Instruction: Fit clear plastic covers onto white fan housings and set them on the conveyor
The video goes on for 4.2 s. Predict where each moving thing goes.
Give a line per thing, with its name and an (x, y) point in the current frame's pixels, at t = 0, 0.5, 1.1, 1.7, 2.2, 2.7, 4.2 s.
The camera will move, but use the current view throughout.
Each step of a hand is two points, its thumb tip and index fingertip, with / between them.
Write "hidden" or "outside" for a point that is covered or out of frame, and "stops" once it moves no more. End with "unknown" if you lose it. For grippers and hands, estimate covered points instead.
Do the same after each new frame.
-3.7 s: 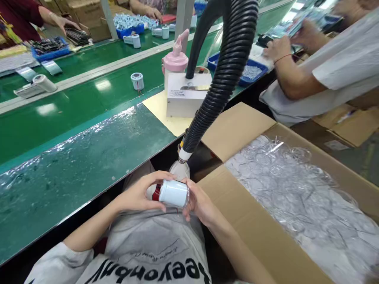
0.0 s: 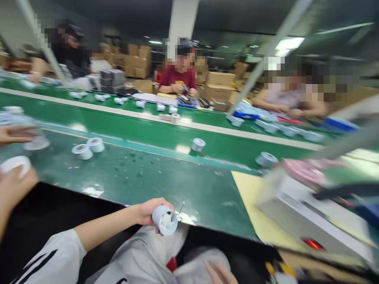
white fan housing with wires: (165, 220) (198, 264) (210, 276) outside outside (235, 276) (250, 273)
left hand: (173, 203)/(170, 217) outside/(211, 267) outside/(219, 267) outside/(229, 277) outside/(229, 280) outside/(242, 255) outside/(260, 256)
right hand: (189, 278)/(191, 250) outside outside outside outside outside outside/(256, 279)

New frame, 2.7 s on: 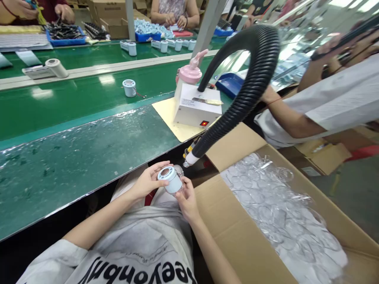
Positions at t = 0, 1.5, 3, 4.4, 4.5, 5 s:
white fan housing with wires: (170, 179) (176, 169) (163, 207) (164, 204) (164, 205) (166, 207)
clear plastic cover: (177, 187) (182, 177) (176, 208) stops
left hand: (171, 185)/(171, 163) (187, 175)/(180, 154) (157, 230)/(170, 188) (155, 219)/(167, 183) (155, 221)/(167, 184) (159, 226)/(171, 190)
right hand: (178, 192)/(179, 179) (188, 174)/(184, 168) (179, 201)/(172, 199) (172, 218)/(165, 194) (170, 220)/(166, 196) (177, 195)/(164, 196)

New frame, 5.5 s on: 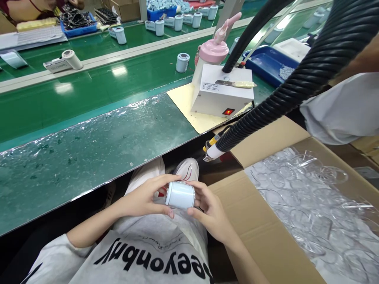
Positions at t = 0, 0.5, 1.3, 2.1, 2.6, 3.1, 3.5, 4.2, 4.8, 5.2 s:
white fan housing with wires: (180, 196) (181, 196) (132, 77) (148, 81) stops
white fan housing with wires: hidden hidden hidden hidden outside (90, 181) (167, 181) (174, 189) stops
clear plastic cover: hidden hidden (289, 197) hidden hidden (178, 177) (187, 187) (189, 189) stops
left hand: (176, 220)/(184, 178) (175, 214)/(180, 182) (144, 78)/(130, 67) outside (2, 169)/outside unknown
right hand: (186, 208)/(185, 184) (184, 216)/(185, 183) (279, 192)/(282, 184) unknown

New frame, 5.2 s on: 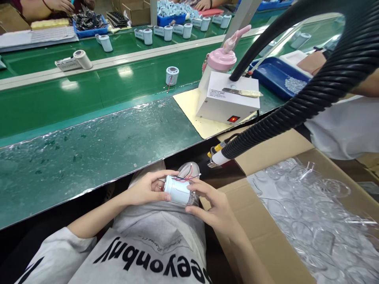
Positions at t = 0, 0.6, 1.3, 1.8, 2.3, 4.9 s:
white fan housing with wires: (178, 189) (179, 195) (179, 197) (178, 197) (177, 194) (147, 76)
left hand: (174, 200)/(181, 174) (174, 214)/(187, 180) (172, 216)/(187, 182) (173, 212)/(186, 185) (176, 208)/(182, 178) (118, 146)/(133, 154)
right hand: (185, 206)/(186, 187) (190, 203)/(188, 185) (193, 185)/(185, 190) (190, 178)/(173, 198) (184, 212)/(180, 192) unknown

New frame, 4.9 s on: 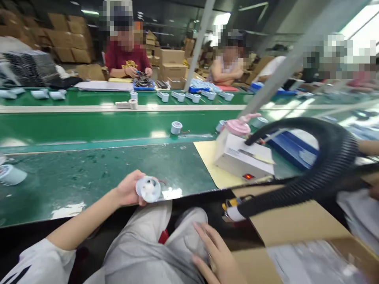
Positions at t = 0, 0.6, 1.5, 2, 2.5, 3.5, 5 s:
white fan housing with wires: (149, 189) (182, 226) (186, 234) (187, 238) (198, 223) (213, 260) (184, 233)
clear plastic cover: hidden (200, 234) (201, 244) (203, 247) (211, 239) hidden hidden
left hand: (146, 173)/(154, 182) (187, 249)/(193, 221) (183, 258)/(195, 218) (181, 262)/(199, 224) (200, 235)/(203, 208) (230, 259)/(216, 254) (196, 223)/(191, 229)

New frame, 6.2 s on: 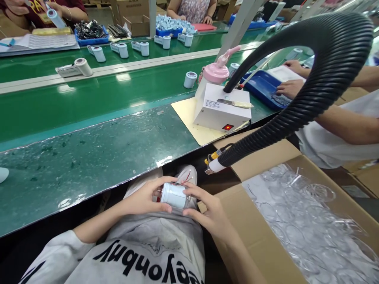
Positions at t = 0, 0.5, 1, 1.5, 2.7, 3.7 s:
white fan housing with wires: (174, 196) (174, 201) (175, 202) (176, 201) (187, 195) (172, 194)
clear plastic cover: (189, 200) (190, 203) (190, 205) (190, 207) outside hidden
left hand: (175, 213)/(179, 181) (170, 222)/(183, 187) (170, 223)/(184, 188) (173, 220)/(184, 186) (195, 182)/(190, 189) (178, 181)/(178, 186)
right hand: (182, 210)/(181, 194) (184, 209)/(182, 191) (190, 196)/(184, 193) (191, 188)/(183, 195) outside (282, 208)/(281, 214)

